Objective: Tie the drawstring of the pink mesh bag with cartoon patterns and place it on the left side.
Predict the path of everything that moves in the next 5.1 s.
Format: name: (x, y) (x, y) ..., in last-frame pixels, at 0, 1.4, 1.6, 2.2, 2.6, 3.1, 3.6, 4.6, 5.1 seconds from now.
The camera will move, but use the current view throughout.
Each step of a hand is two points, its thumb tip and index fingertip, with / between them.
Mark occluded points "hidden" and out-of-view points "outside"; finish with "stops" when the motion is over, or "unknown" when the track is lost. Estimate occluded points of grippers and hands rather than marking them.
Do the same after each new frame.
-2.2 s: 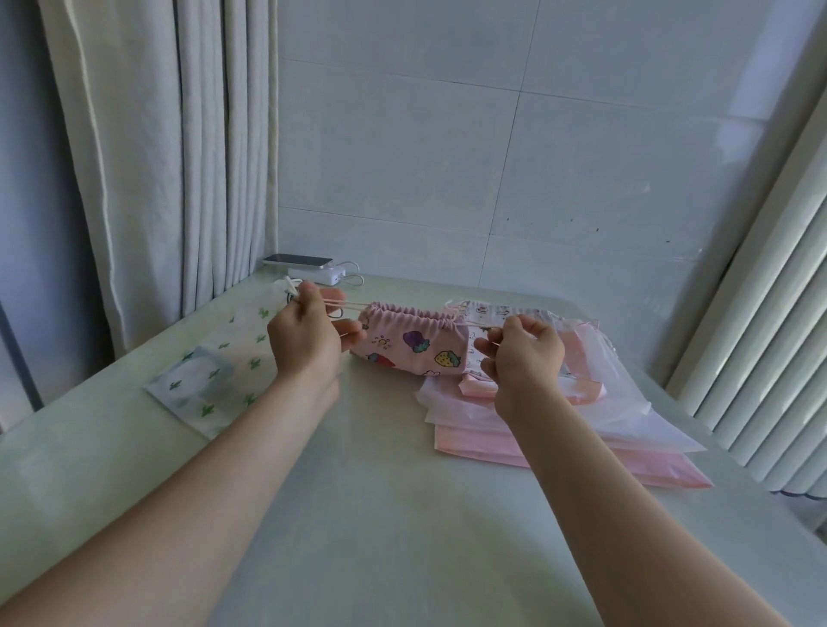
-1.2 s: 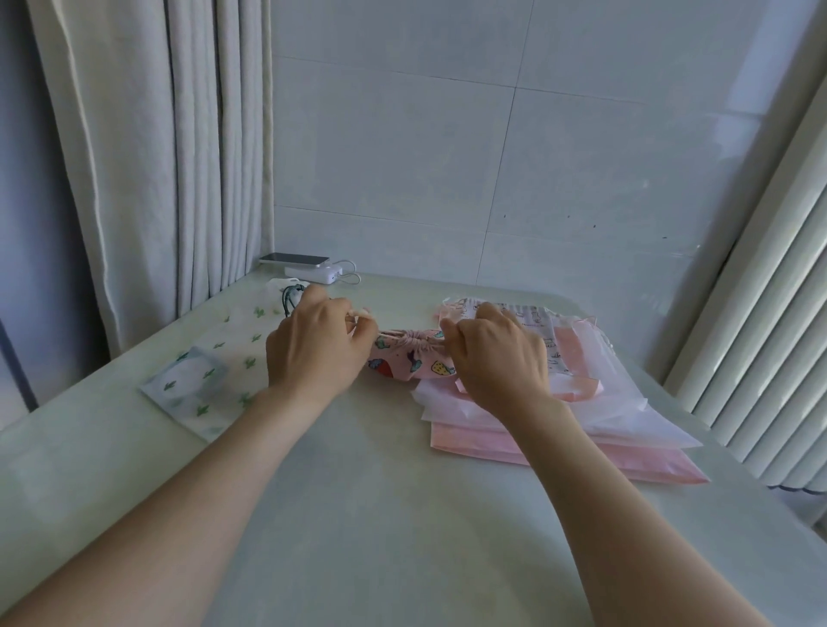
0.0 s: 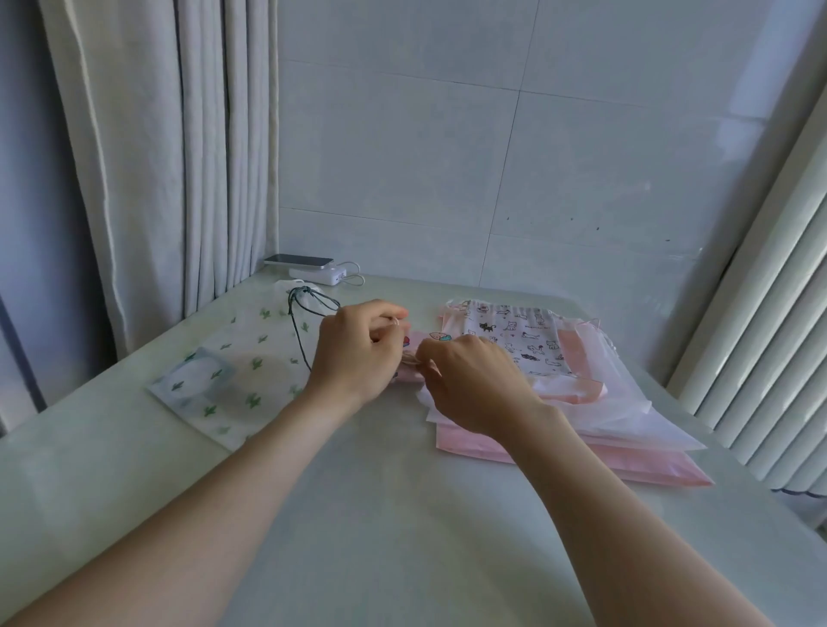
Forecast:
pink strawberry-print drawstring pouch: (411, 353) (416, 377) (418, 383) (413, 392) (402, 383) (400, 378) (415, 358) (410, 358) (404, 349)
left hand: (397, 326)/(410, 319) (424, 365)/(415, 335) (426, 364)/(425, 381) (437, 376)/(431, 403) (415, 362)/(418, 370) (400, 358)/(405, 358) (402, 355)/(420, 343) (398, 350)/(402, 364) (399, 350)/(413, 365)
right hand: (431, 364)/(427, 365) (443, 349)/(430, 350) (455, 359)/(440, 360) (459, 328)/(449, 318) (435, 342)/(422, 316) (431, 368)/(418, 370) (428, 342)/(419, 365) (429, 342)/(408, 344) (445, 344)/(427, 347)

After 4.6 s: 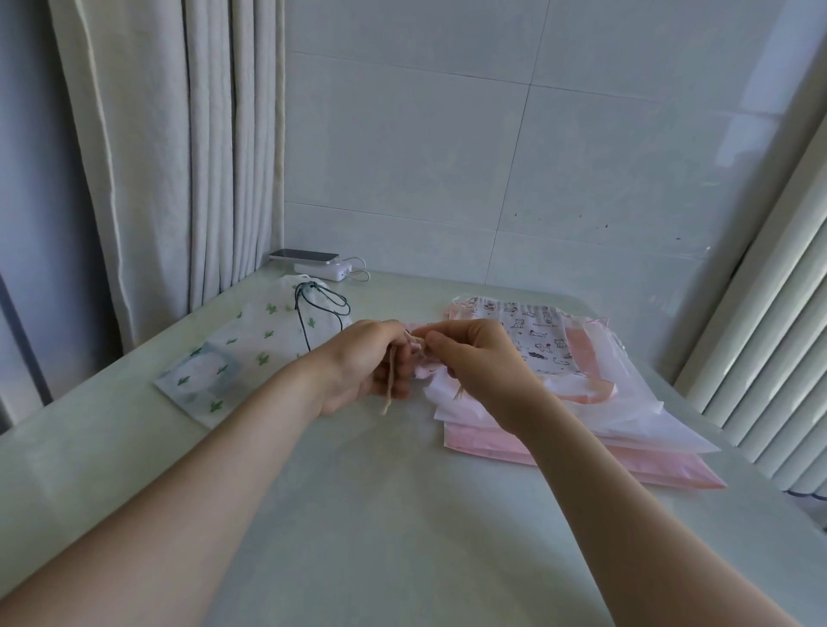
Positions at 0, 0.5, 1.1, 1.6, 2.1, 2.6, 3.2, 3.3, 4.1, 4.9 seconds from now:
pink strawberry-print drawstring pouch: (419, 356) (412, 346) (417, 348) (415, 354) (418, 357) (424, 362) (428, 381) (430, 382) (422, 373) (429, 373)
left hand: (406, 347)/(410, 362) (407, 347)/(421, 362) (393, 335)/(404, 351) (401, 325)/(394, 348) (410, 314)/(406, 342) (406, 323)/(416, 349) (417, 330)/(422, 359) (422, 326)/(421, 356) (420, 357)/(422, 367) (431, 380)/(421, 394)
right hand: (438, 339)/(416, 342) (454, 342)/(435, 344) (442, 334)/(451, 350) (440, 345)/(457, 354) (435, 356)/(453, 362) (424, 364)/(449, 375) (430, 345)/(427, 353) (433, 342)/(435, 353) (456, 348)/(441, 351) (462, 322)/(449, 283)

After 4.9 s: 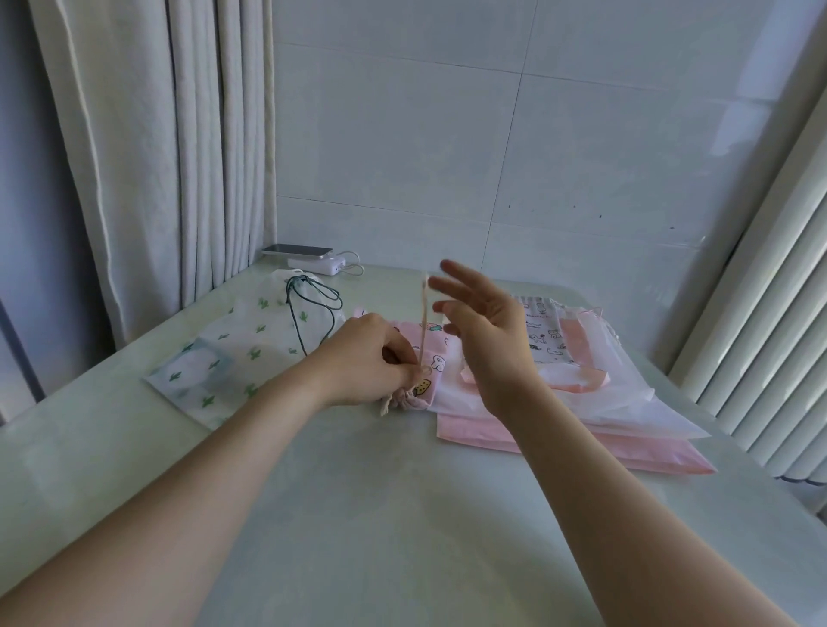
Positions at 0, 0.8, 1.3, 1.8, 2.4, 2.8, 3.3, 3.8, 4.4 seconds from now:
pink strawberry-print drawstring pouch: (421, 365) (401, 373) (399, 374) (409, 371) (412, 358) (413, 353) (412, 354) (412, 351) (402, 353)
left hand: (423, 372)/(414, 385) (402, 353)/(407, 360) (408, 353)/(409, 360) (435, 354)/(428, 354) (401, 349)/(394, 334) (408, 346)/(413, 338) (407, 344)/(412, 339) (392, 332)/(385, 356) (389, 311)/(375, 341)
right hand: (453, 313)/(440, 274) (403, 360)/(403, 337) (399, 362)/(407, 347) (441, 354)/(414, 349) (418, 347)/(417, 360) (417, 351)/(416, 365) (421, 345)/(420, 348) (428, 342)/(430, 344) (419, 349)/(420, 331)

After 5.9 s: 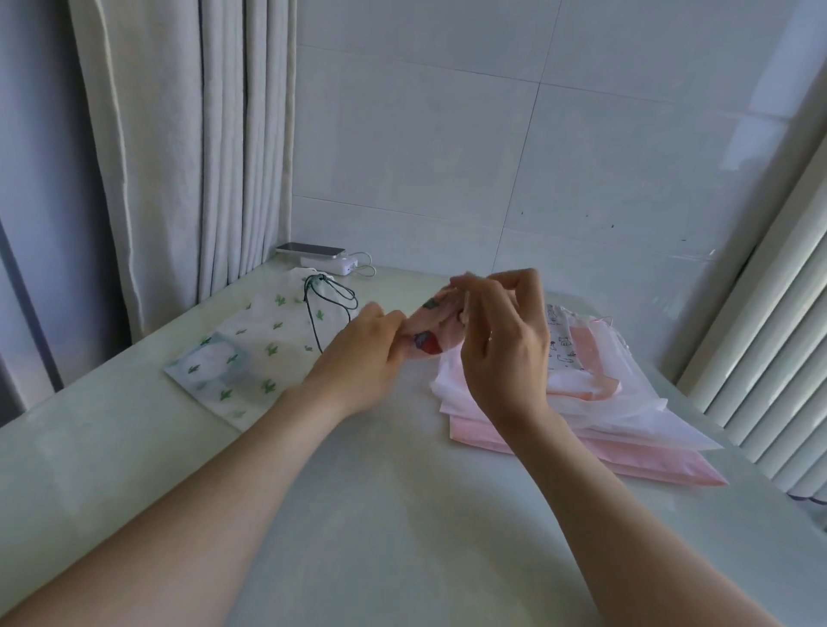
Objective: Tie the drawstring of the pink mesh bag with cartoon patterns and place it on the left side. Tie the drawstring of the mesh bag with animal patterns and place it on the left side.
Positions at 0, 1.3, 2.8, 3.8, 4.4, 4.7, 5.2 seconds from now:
pink strawberry-print drawstring pouch: (433, 326) (290, 327) (299, 339) stops
white animal-print drawstring pouch: (561, 339) (561, 339) (525, 330) (476, 340) (461, 327) (446, 335) (445, 324)
left hand: (403, 333)/(397, 340) (289, 271)/(283, 298) (409, 364)/(413, 359) (454, 405)/(438, 354) (426, 315)/(421, 286) (432, 316)/(428, 278) (405, 330)/(396, 349)
right hand: (490, 302)/(464, 282) (394, 304)/(398, 289) (496, 367)/(505, 372) (559, 305)/(540, 299) (506, 332)/(490, 329) (461, 318)/(464, 286) (487, 292)/(474, 275)

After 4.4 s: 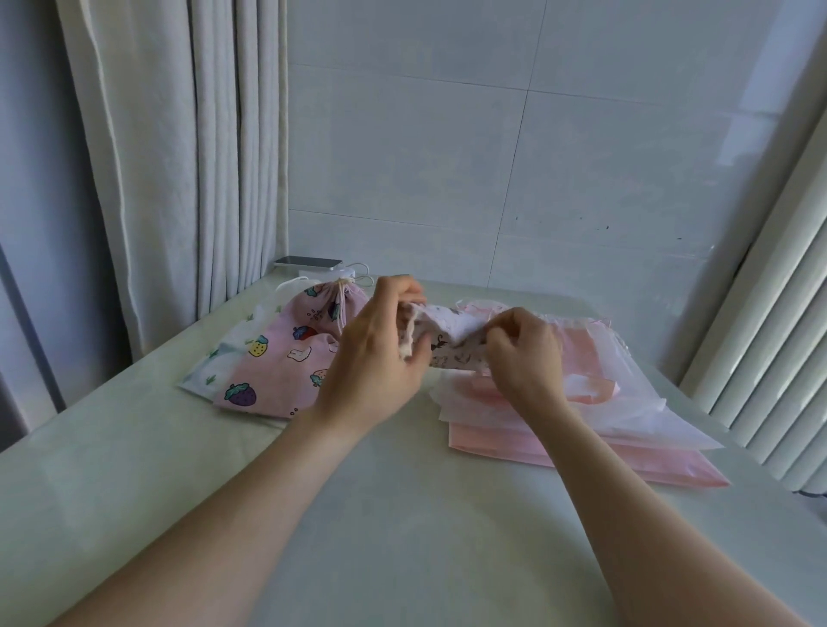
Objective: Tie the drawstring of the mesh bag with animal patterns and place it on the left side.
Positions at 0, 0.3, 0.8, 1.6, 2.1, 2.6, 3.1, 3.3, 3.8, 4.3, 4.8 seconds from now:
white animal-print drawstring pouch: (451, 336) (435, 345) (434, 334) (418, 345) (422, 357) (413, 373) (409, 372) (412, 371) (405, 380) (416, 383) (419, 403)
left hand: (420, 324)/(414, 296) (426, 325)/(420, 288) (400, 340)/(392, 359) (340, 289)/(350, 290) (334, 303)/(358, 302) (326, 285)/(333, 300) (340, 310)/(326, 321) (348, 303)/(336, 316) (337, 326)/(348, 319) (383, 330)/(383, 307) (428, 365)/(415, 310)
right hand: (502, 338)/(486, 335) (456, 326)/(457, 294) (480, 300)/(466, 283) (491, 295)/(473, 320) (524, 321)/(494, 329) (526, 294)/(496, 315) (483, 316)/(502, 354) (485, 316)/(503, 357) (460, 363)/(445, 350) (464, 362)/(451, 347) (472, 339)/(451, 330)

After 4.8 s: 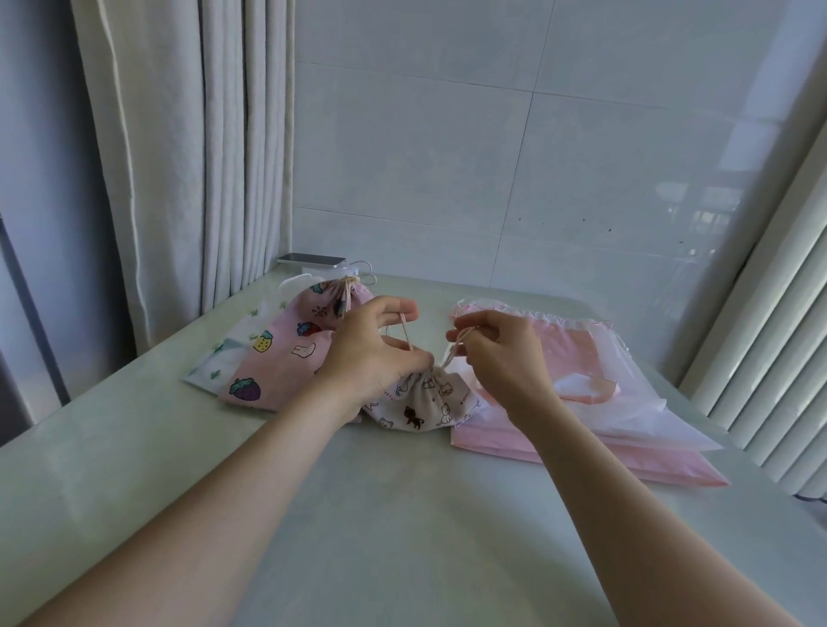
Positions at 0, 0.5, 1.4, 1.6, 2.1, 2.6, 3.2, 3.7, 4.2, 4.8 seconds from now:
white animal-print drawstring pouch: (424, 399) (423, 406) (429, 411) (428, 417) (412, 414) (409, 404) (428, 366) (427, 364) (420, 369) (422, 370)
left hand: (432, 363)/(420, 308) (433, 371)/(438, 311) (420, 348)/(430, 367) (439, 375)/(440, 396) (427, 354)/(431, 372) (422, 361)/(406, 336) (422, 342)/(422, 332) (409, 329)/(403, 359) (414, 331)/(414, 357) (415, 334)/(409, 354)
right hand: (476, 338)/(454, 328) (433, 342)/(422, 352) (476, 339)/(453, 333) (470, 338)/(444, 318) (429, 345)/(422, 321) (437, 357)/(428, 360) (436, 343)/(428, 350) (436, 323)/(424, 334) (450, 337)/(431, 334) (437, 328)/(443, 346)

